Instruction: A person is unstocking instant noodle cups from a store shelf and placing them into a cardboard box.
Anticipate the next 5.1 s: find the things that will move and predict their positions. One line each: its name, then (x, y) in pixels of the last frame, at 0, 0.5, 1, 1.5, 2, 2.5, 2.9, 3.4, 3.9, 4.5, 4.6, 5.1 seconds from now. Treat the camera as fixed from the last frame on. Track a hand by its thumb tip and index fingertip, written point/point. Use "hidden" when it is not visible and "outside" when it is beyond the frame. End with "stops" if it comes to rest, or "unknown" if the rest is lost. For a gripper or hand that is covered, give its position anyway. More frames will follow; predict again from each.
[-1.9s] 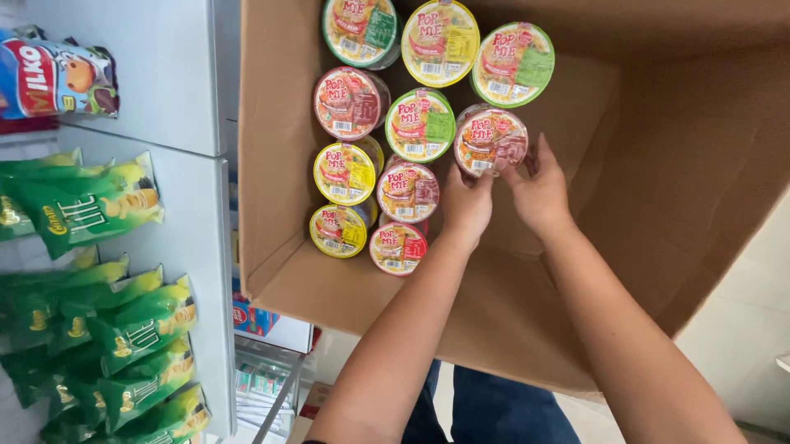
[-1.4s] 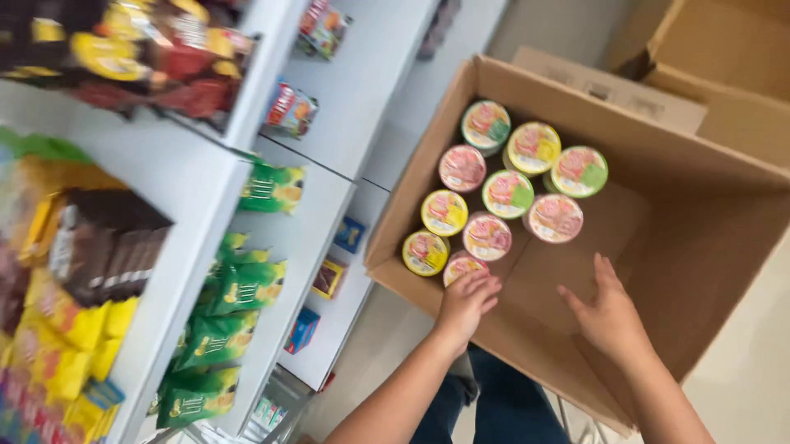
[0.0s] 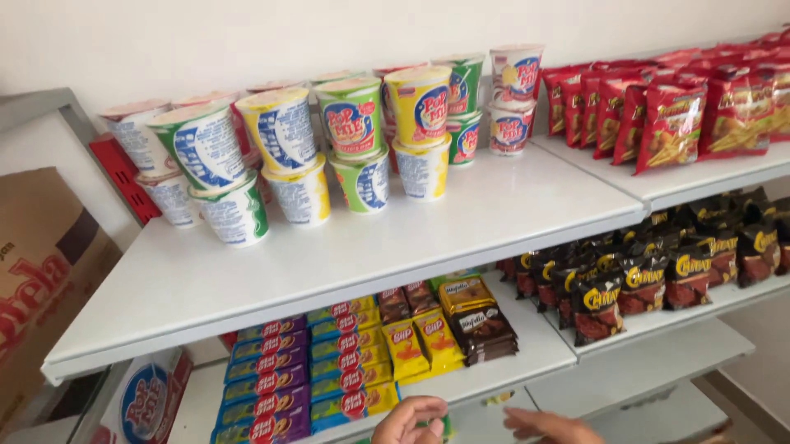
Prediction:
maroon Pop Mie noodle cup: (516, 74) (516, 74) (514, 73) (538, 49) (594, 116) (594, 199) (608, 226) (566, 222) (536, 218) (522, 221) (523, 221) (544, 217)
left hand: (439, 416)/(441, 402) (538, 131)/(510, 112) (528, 102)/(502, 83) (550, 81)/(518, 65) (613, 155)/(557, 105) (590, 241)/(550, 189) (616, 286)/(569, 191) (582, 245)/(542, 193) (572, 221)/(518, 190) (515, 225)/(508, 201) (517, 226)/(509, 200) (564, 265)/(512, 197)
right hand: outside/(512, 419) (572, 125)/(582, 98) (532, 100)/(535, 70) (552, 74)/(560, 39) (596, 167)/(616, 110) (572, 252)/(622, 169) (613, 282)/(616, 184) (591, 263)/(596, 185) (565, 251)/(583, 188) (561, 279)/(574, 216) (561, 281)/(575, 214) (598, 238)/(558, 196)

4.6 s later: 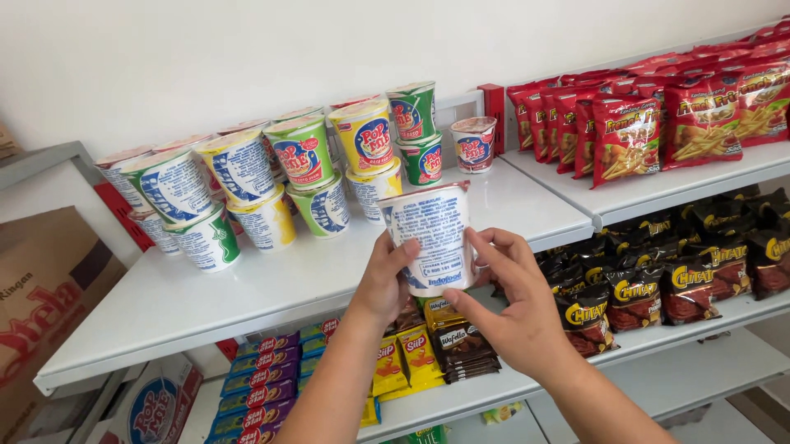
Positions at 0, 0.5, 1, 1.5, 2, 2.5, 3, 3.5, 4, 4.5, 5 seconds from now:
maroon Pop Mie noodle cup: (428, 239) (450, 235) (445, 310) outside outside outside outside outside outside outside outside
left hand: (419, 244)/(427, 219) (454, 280)/(421, 216) (447, 322)/(388, 287) outside/(550, 402) outside outside outside outside outside outside outside
right hand: (453, 295)/(465, 232) (493, 254)/(472, 213) (458, 335)/(464, 269) outside outside outside outside outside outside outside outside

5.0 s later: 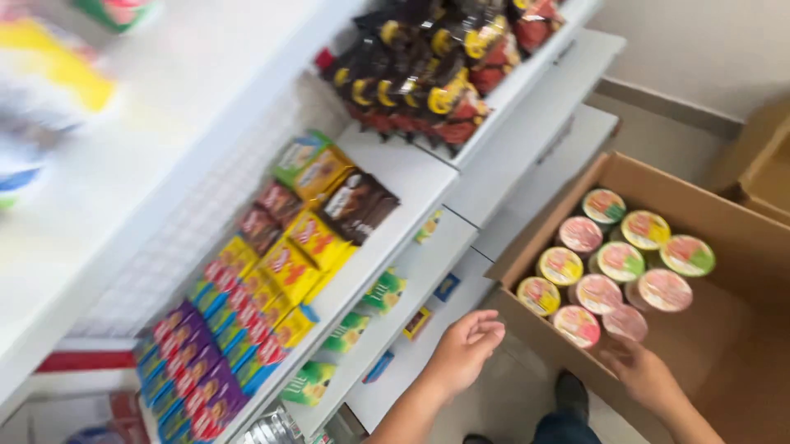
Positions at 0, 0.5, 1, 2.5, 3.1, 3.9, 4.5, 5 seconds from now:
maroon Pop Mie noodle cup: outside outside outside (239, 96) (176, 208) (199, 231) (257, 251) (470, 327)
left hand: (499, 330)/(498, 315) (205, 297)/(204, 253) outside (199, 163)/(36, 116) (46, 242)/(104, 162) (194, 365)/(138, 241) (197, 409)/(143, 300) (515, 408)/(456, 288)
right hand: (600, 351)/(608, 334) (399, 256)/(378, 179) outside (274, 137)/(228, 14) (212, 331)/(158, 219) (245, 325)/(218, 179) (301, 336)/(307, 200) (501, 392)/(503, 283)

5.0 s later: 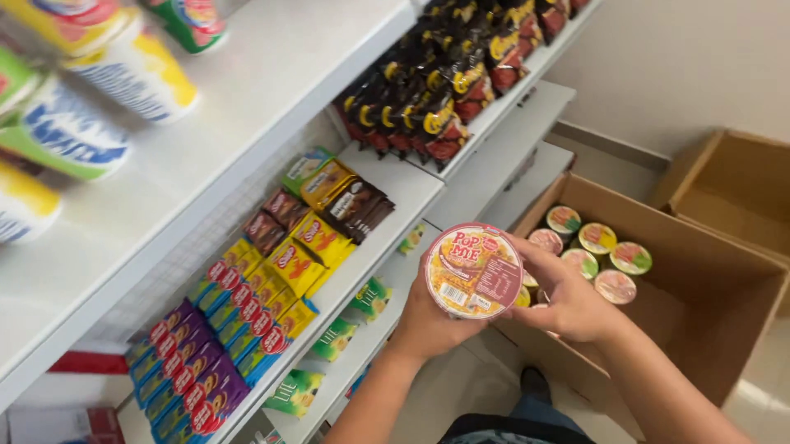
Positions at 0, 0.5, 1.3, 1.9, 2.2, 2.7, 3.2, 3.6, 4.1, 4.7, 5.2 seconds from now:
maroon Pop Mie noodle cup: (473, 273) (628, 286) (592, 330) (593, 323) (596, 323) (595, 317) (595, 317) hidden hidden hidden hidden
left hand: (511, 316)/(466, 234) (634, 326)/(599, 264) (584, 333)/(568, 329) (587, 327)/(571, 324) (590, 328)/(573, 323) (616, 325)/(578, 311) (463, 337)/(446, 315) (314, 378)/(310, 356) (208, 115)/(184, 81) outside outside
right hand: (497, 323)/(496, 240) (621, 310)/(634, 284) (595, 339)/(608, 334) (593, 334)/(606, 328) (595, 334)/(609, 329) (624, 339)/(643, 341) (546, 318)/(555, 299) (404, 365)/(393, 335) (286, 67)/(257, 12) outside outside

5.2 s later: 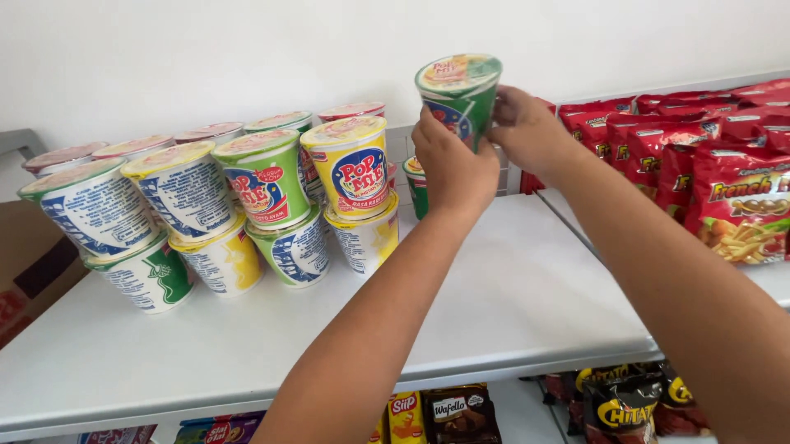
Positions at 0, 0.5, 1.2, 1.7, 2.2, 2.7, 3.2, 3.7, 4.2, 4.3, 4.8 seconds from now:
dark green Pop Mie noodle cup: (459, 101) (503, 316) outside outside outside outside outside outside outside outside outside
left hand: (478, 145)/(424, 109) (488, 369)/(433, 269) outside/(271, 388) outside/(401, 430) outside outside outside outside outside outside outside
right hand: (486, 137)/(476, 95) (538, 352)/(560, 277) outside outside outside outside outside outside outside outside outside

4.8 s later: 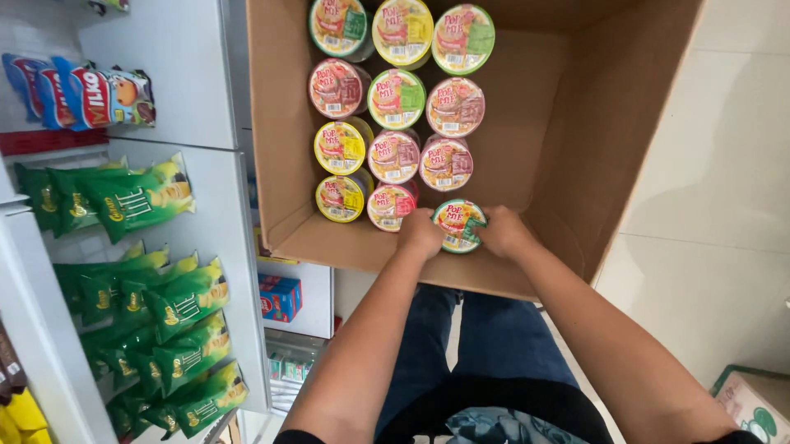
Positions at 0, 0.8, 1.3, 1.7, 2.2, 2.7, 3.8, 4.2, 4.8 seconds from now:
dark green Pop Mie noodle cup: (459, 226) (456, 211) (448, 210) (433, 207) (435, 204) (435, 204) hidden hidden hidden
left hand: (442, 228)/(440, 214) (459, 214)/(425, 199) (459, 210)/(429, 198) (457, 229)/(442, 218) (407, 258)/(412, 238) outside unknown
right hand: (472, 229)/(474, 218) (462, 215)/(460, 207) (458, 214)/(459, 210) (462, 216)/(467, 211) (486, 223)/(495, 218) (365, 329)/(329, 288) unknown

